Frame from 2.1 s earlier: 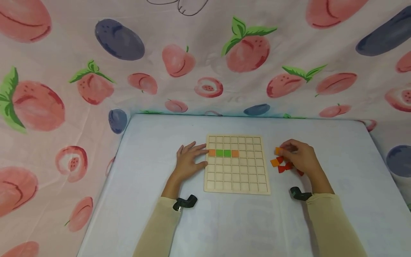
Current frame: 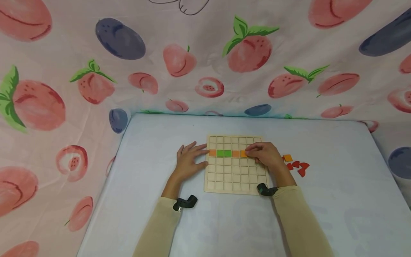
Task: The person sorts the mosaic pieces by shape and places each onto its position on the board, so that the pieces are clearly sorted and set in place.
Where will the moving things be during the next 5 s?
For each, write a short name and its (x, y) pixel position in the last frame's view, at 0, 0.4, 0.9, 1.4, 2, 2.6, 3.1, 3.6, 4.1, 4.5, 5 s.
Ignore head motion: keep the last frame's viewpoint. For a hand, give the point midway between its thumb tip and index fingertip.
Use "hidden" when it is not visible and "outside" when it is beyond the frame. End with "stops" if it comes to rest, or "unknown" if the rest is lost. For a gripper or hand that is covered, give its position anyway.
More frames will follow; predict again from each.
orange square tile: (288, 158) (288, 158) (288, 158) (288, 158) (288, 158) (288, 158) (288, 158) (288, 158) (288, 158) (283, 152) (268, 153)
right hand: (247, 151) (246, 151) (245, 152) (245, 154) (246, 154) (263, 147) (286, 154) (289, 158) (291, 157) (286, 150) (270, 151)

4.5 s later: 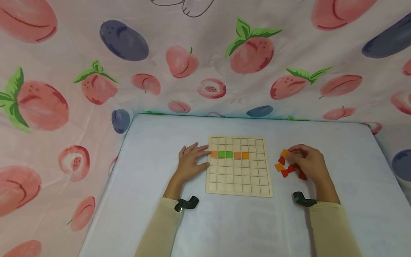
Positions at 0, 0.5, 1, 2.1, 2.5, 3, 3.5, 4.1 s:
orange square tile: (285, 153) (270, 154) (261, 154) (254, 155) stops
right hand: (288, 152) (272, 152) (263, 152) (257, 152) stops

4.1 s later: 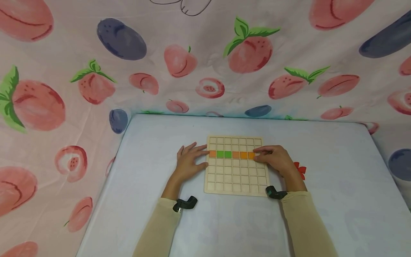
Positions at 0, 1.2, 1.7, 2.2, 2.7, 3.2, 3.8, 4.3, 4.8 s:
orange square tile: (278, 164) (278, 164) (278, 164) (277, 162) (277, 161) (274, 160) (263, 156) (260, 155) (259, 155)
right hand: (255, 154) (272, 146) (282, 154) (278, 163) (279, 162) (275, 160) (264, 157) (261, 156) (261, 156)

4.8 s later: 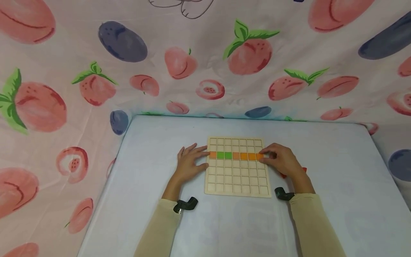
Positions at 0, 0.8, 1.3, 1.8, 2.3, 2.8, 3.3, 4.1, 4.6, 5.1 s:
red quarter-circle tile: (277, 155) (277, 155) (277, 155) (277, 155) (277, 155) (277, 154) (276, 154) (236, 157) (219, 158) (215, 160)
right hand: (261, 157) (262, 157) (262, 155) (263, 155) (277, 151) (277, 154) (274, 155) (236, 156) (220, 158) (216, 157)

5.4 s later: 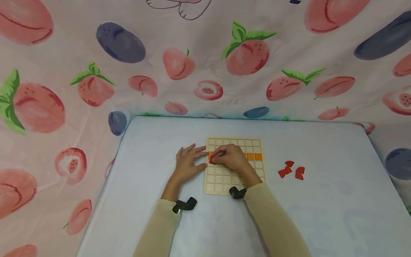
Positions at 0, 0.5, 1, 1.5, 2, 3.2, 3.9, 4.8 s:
red quarter-circle tile: (290, 163) (290, 163) (290, 163) (290, 163) (290, 163) hidden (289, 164) (281, 158)
right hand: (213, 158) (211, 160) (212, 162) (214, 164) (218, 162) (281, 160) (286, 167) (280, 159)

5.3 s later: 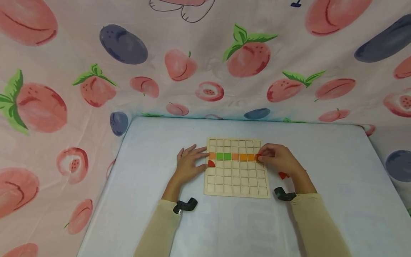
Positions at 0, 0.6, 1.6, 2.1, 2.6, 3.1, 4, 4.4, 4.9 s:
red quarter-circle tile: (259, 157) (238, 158) (221, 161) (220, 161) stops
right hand: (259, 156) (238, 157) (222, 160) (220, 159) (219, 162) (219, 162) stops

